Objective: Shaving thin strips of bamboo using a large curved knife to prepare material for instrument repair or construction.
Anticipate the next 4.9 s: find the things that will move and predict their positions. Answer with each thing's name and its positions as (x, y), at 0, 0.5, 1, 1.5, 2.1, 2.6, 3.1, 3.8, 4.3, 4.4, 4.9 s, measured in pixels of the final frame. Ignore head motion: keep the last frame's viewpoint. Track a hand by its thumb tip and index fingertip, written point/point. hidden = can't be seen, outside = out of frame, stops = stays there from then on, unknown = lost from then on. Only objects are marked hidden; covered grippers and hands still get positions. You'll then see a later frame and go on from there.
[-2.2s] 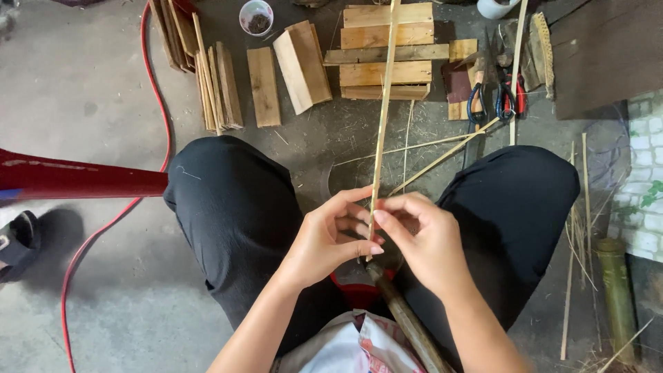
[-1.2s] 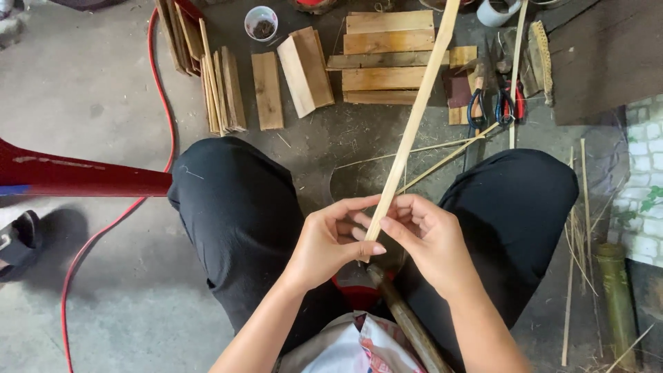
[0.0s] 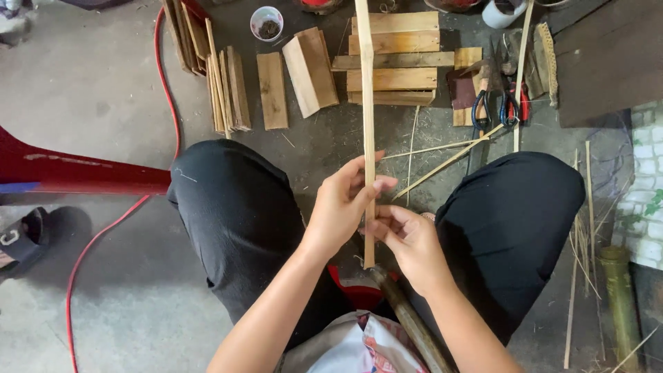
long flat bamboo strip: (368, 109) (372, 123) (317, 176) (233, 172) (297, 134) (293, 134) (329, 137) (360, 142) (364, 145) (363, 146) (346, 142)
large curved knife: (380, 277) (380, 277) (351, 234) (390, 244) (423, 252) (421, 222) (390, 229) (405, 223) (409, 224) stops
left hand: (381, 185)/(383, 153) (376, 180)/(375, 150) (314, 207)/(331, 202) (251, 167)/(266, 179) (314, 160)/(319, 160) (318, 149)/(313, 114) (336, 158)/(336, 126) (356, 167)/(360, 121) (358, 169)/(363, 126) (364, 169)/(369, 125) (354, 147)/(359, 126)
right hand: (367, 222)/(361, 217) (389, 208)/(373, 217) (354, 252)/(358, 220) (378, 239)/(378, 235) (411, 271)/(381, 178) (400, 223)/(386, 163) (370, 239)/(366, 175) (389, 241)/(383, 166) (393, 243)/(389, 174) (395, 242)/(389, 167) (395, 237)/(378, 170)

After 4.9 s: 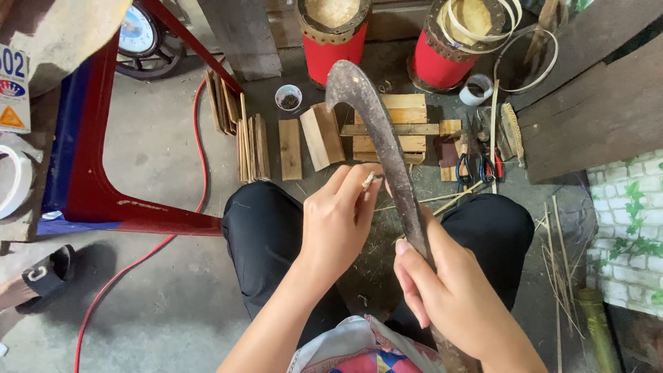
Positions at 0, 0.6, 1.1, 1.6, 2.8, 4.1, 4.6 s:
long flat bamboo strip: (369, 181) (371, 179) (374, 182) (375, 185) (374, 189) (378, 193) (383, 193)
large curved knife: (416, 236) (412, 233) (412, 235) (410, 239) (410, 244) (415, 249) (419, 250)
left hand: (373, 185)/(378, 171) (371, 193)/(372, 177) (371, 198)/(373, 174) (369, 201)/(373, 176) (371, 201)/(372, 183) (381, 207)/(376, 193) (385, 206)/(380, 192)
right hand: (403, 249)/(389, 203) (397, 247)/(386, 201) (397, 250)/(386, 201) (399, 260)/(390, 210) (400, 261)/(397, 216) (404, 269)/(394, 221) (407, 269)/(399, 221)

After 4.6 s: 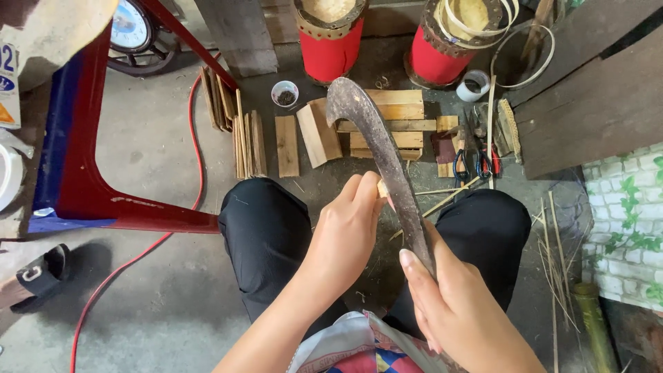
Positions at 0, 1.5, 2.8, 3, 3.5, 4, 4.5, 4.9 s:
long flat bamboo strip: (382, 190) (381, 192) (383, 192) (372, 186) (380, 198) (368, 206) (314, 213) (244, 172)
large curved knife: (418, 247) (416, 250) (410, 245) (427, 246) (417, 244) (403, 252) (452, 225) (605, 330)
left hand: (385, 203)/(380, 189) (384, 204)/(380, 194) (377, 209)/(378, 194) (373, 202)/(366, 193) (384, 211)/(380, 201) (367, 221)/(367, 207) (294, 217)/(305, 199) (165, 196)/(161, 187)
right hand: (407, 266)/(399, 218) (406, 269)/(402, 226) (404, 261)/(406, 220) (419, 269)/(413, 228) (412, 260)/(408, 206) (391, 262)/(386, 225) (439, 229)/(439, 234) (624, 293)/(617, 301)

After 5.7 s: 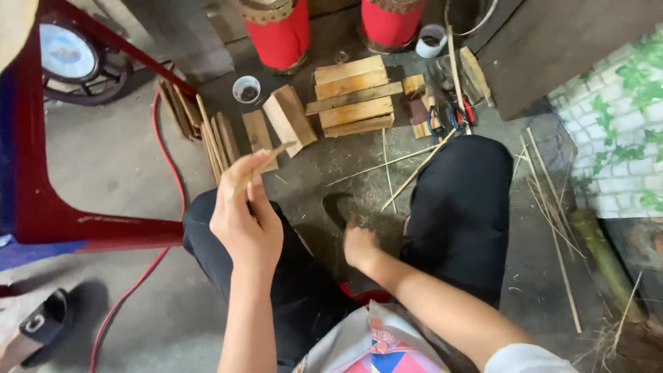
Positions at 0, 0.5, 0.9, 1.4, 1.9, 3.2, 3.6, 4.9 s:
long flat bamboo strip: (264, 164) (305, 154) (311, 132) (315, 134) (311, 139) (294, 128) (256, 132) (261, 194)
large curved knife: (350, 230) (335, 241) hidden hidden hidden hidden hidden hidden
bunch of thin bamboo offcuts: (412, 171) (412, 171) (412, 171) (418, 164) (392, 164) (556, 193) stops
left hand: (248, 174)/(263, 160) (283, 172)/(292, 157) (290, 143)/(289, 134) (292, 150)/(284, 143) (292, 154)/(284, 148) (280, 137)/(279, 122) (239, 139)/(234, 132) (249, 177)/(240, 190)
right hand: (351, 239)/(356, 218) (342, 274)/(337, 254) (413, 242)/(389, 229) (390, 169)/(407, 177) (384, 164)/(396, 167) (462, 204)/(465, 184) (375, 295)/(366, 272) unknown

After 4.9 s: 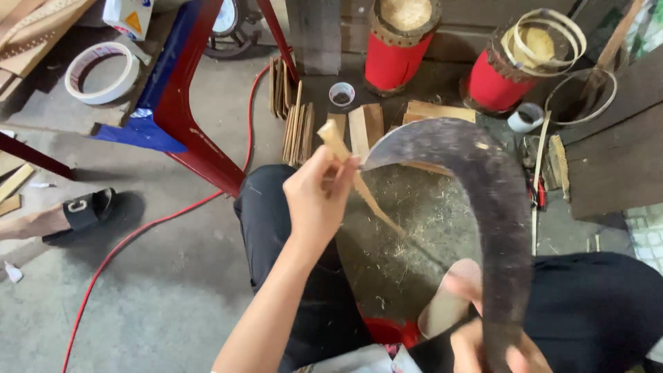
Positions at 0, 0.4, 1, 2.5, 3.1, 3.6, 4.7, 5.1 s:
long flat bamboo strip: (357, 181) (382, 192) hidden (348, 261) (296, 184) (361, 168) (344, 150) (344, 154)
large curved knife: hidden (541, 292) (569, 293) (478, 266) (612, 323) hidden (454, 174) (450, 153)
left hand: (354, 163)/(342, 170) (388, 202)/(387, 187) unknown

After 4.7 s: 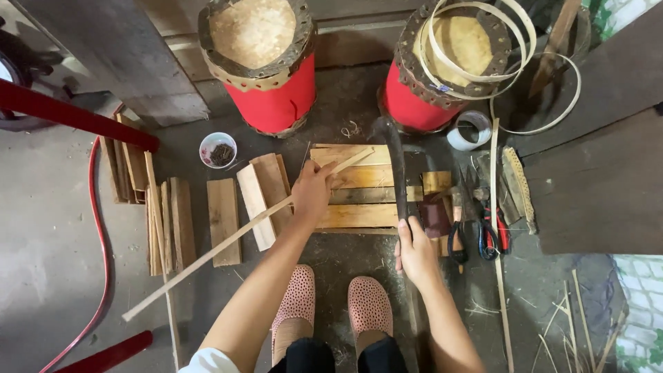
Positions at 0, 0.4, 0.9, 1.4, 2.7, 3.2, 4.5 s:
long flat bamboo strip: (252, 225) (258, 221) (256, 207) (254, 199) (271, 194) (266, 190) (274, 195)
large curved knife: (403, 218) (390, 203) (391, 198) (389, 196) (411, 216) (415, 217) (424, 232)
left hand: (333, 169)/(328, 167) (334, 167)/(334, 159) (333, 167)/(334, 160) (330, 161)/(327, 164) (347, 165)/(346, 157) (342, 165)/(340, 165) (331, 155)/(334, 144)
right hand: (401, 225)/(407, 221) (390, 208)/(397, 185) (391, 206)/(391, 182) (391, 207)/(389, 182) (409, 226)/(409, 220) (408, 227)/(412, 220) (421, 246)/(423, 228)

